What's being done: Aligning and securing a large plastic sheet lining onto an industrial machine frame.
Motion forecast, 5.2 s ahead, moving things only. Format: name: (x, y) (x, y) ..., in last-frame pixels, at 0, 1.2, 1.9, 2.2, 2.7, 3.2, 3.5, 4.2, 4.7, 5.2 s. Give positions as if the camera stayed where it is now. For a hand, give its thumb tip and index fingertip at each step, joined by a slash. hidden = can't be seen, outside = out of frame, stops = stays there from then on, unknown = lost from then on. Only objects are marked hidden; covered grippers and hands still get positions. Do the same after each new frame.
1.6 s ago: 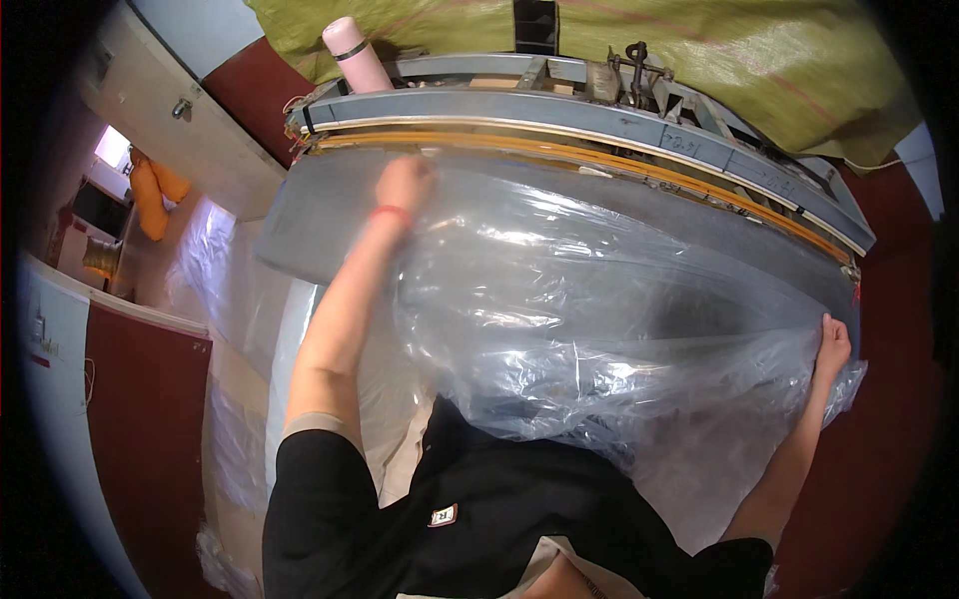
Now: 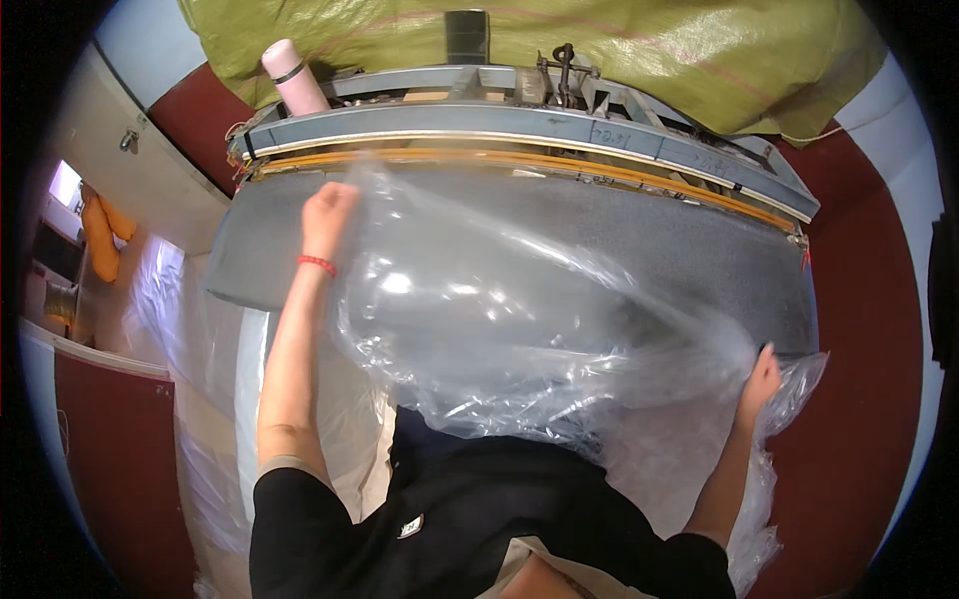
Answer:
large clear plastic sheet: (524, 322) (508, 335) (516, 300) (552, 331) (579, 328) (573, 327) (590, 342) (572, 348) (567, 347) (589, 360)
left hand: (352, 191)/(356, 194) (214, 321)/(213, 320) (254, 200)/(240, 194) (446, 338)/(456, 346) (579, 395)/(580, 387) (568, 392)/(566, 388) (527, 386)/(526, 372) (569, 392)/(566, 387) (607, 422)/(615, 423) (600, 423)/(615, 416)
right hand: (768, 348)/(761, 365) (801, 234)/(795, 231) (810, 300)/(811, 309) (814, 300)/(813, 311) (809, 297)/(807, 306) stops

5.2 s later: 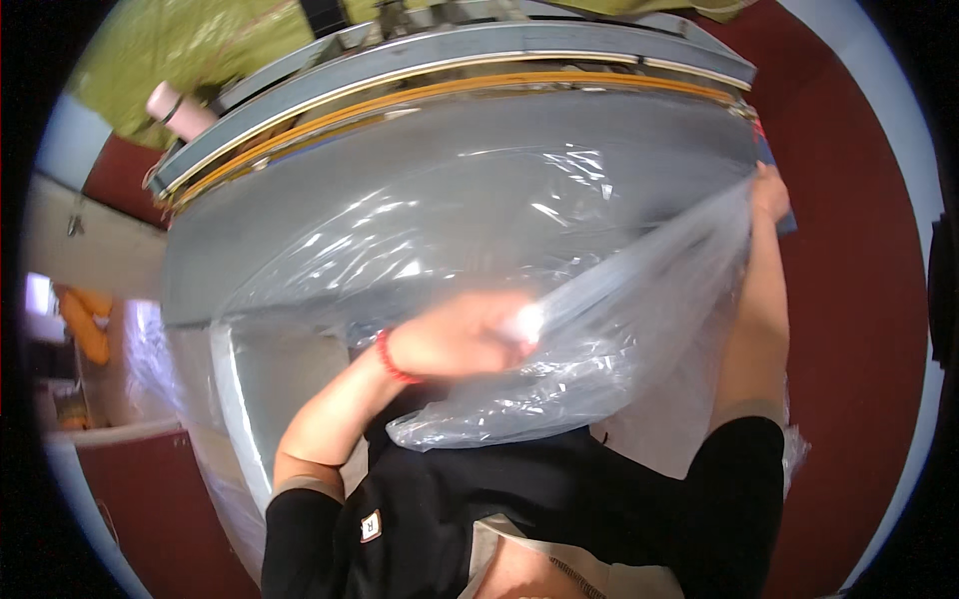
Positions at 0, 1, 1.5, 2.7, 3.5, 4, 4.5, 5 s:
large clear plastic sheet: (517, 285) (463, 298) (466, 294) (472, 212) (376, 252) (437, 249) (468, 293) (466, 288)
left hand: (513, 351)/(530, 340) (300, 344)/(289, 299) (326, 267)/(322, 251) (232, 164)/(235, 173) (190, 263)/(186, 249) (234, 236)/(225, 218) (263, 316)/(269, 308) (329, 362)/(335, 364)
right hand: (764, 163)/(767, 174) (765, 163)/(770, 174) (790, 174)/(785, 179) (706, 96)/(710, 100) (418, 116)/(430, 113) (699, 152)/(705, 159) (748, 176)/(754, 185) (748, 174)/(755, 184)

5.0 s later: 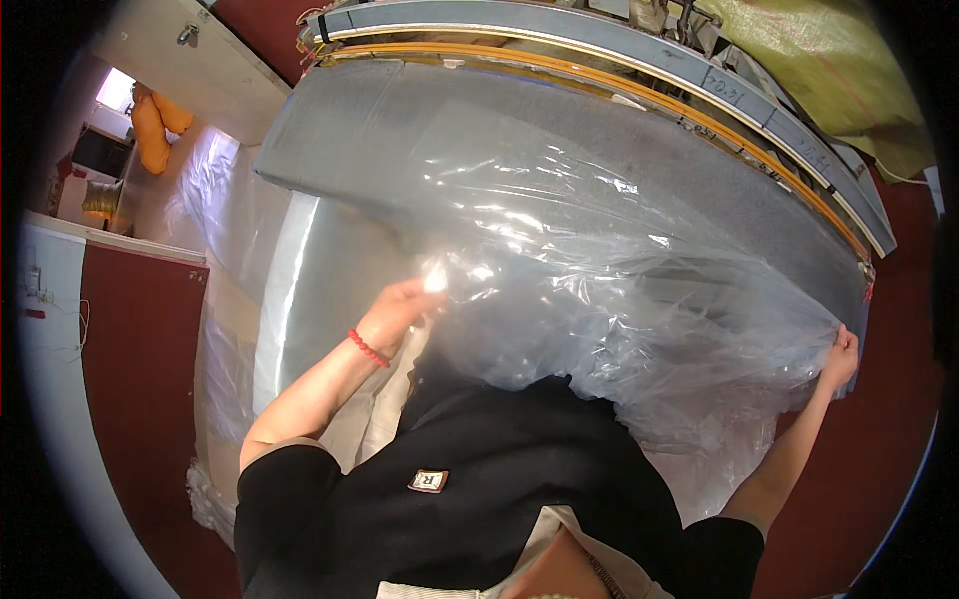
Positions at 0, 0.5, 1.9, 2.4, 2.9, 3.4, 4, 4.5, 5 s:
large clear plastic sheet: (599, 292) (604, 268) (625, 260) (610, 228) (613, 226) (658, 271) (679, 372) (695, 503) (705, 431)
left hand: (439, 295)/(442, 299) (394, 157)/(395, 144) (456, 101)/(450, 101) (394, 48)/(396, 58) (381, 53)/(380, 57) (350, 164)/(353, 163) (627, 344)/(633, 325) (522, 271)/(527, 262) (359, 212)/(353, 204)
right hand: (845, 325)/(844, 335) (846, 327)/(844, 336) (859, 337)/(853, 342) (837, 219)/(834, 227) (849, 240)/(851, 242) (798, 428)/(800, 429) (697, 417)/(702, 425) outside (800, 450)/(808, 452)

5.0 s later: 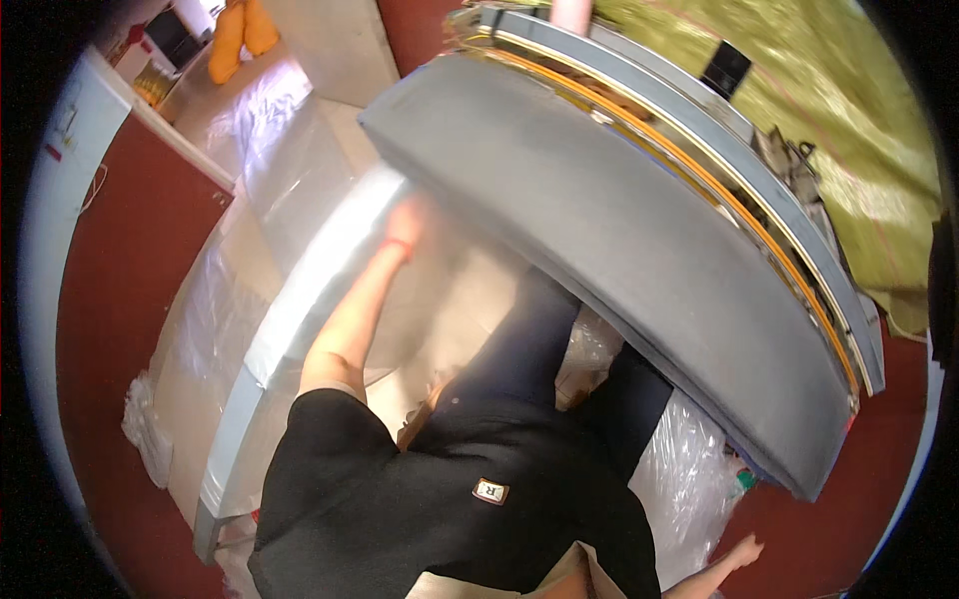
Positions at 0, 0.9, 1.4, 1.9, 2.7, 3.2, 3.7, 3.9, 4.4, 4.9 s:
large clear plastic sheet: (322, 270) (332, 258) (462, 348) (564, 293) (662, 303) (675, 311) (636, 290) (543, 267) (467, 260) (423, 253)
left hand: (426, 210)/(421, 200) (518, 304)/(522, 296) (643, 335)/(640, 306) (332, 48)/(341, 45) (508, 117)/(500, 96) (449, 99)/(447, 75) (414, 93)/(408, 71) (359, 158)/(350, 129) (250, 416)/(240, 421) (173, 341)/(168, 334)
right hand: (756, 534)/(763, 537) (560, 330)/(566, 281) (763, 453)/(767, 448) (820, 470)/(822, 464) (835, 447)/(838, 449) (804, 425)/(818, 423) (818, 400)/(828, 403) (844, 382)/(851, 380) (818, 280)/(832, 263) (790, 281)/(794, 267)

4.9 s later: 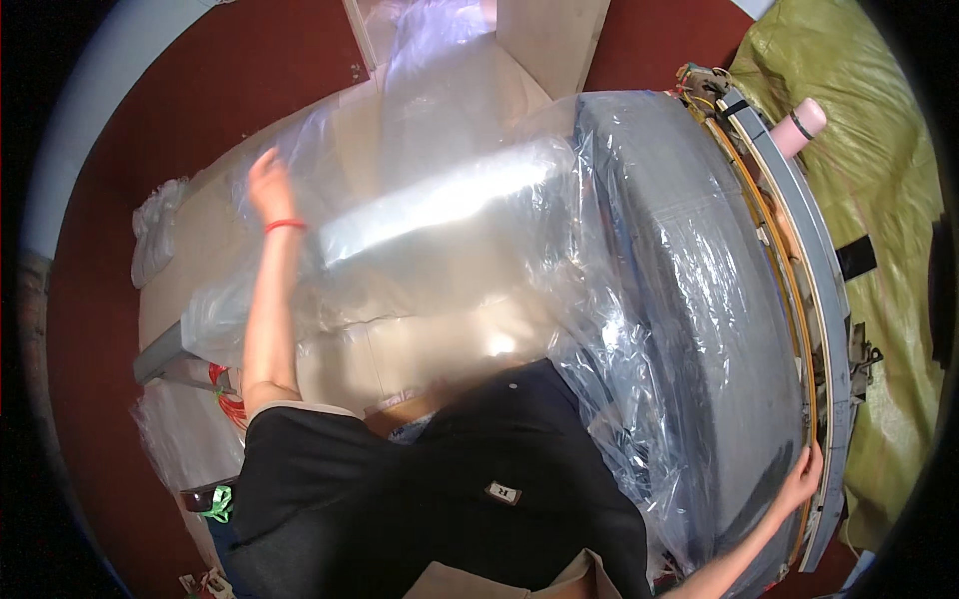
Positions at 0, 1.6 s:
large clear plastic sheet: (569, 247) (720, 467)
left hand: (275, 161)/(273, 152) (740, 259)/(728, 262)
right hand: (809, 450)/(817, 441) (743, 570)/(756, 571)

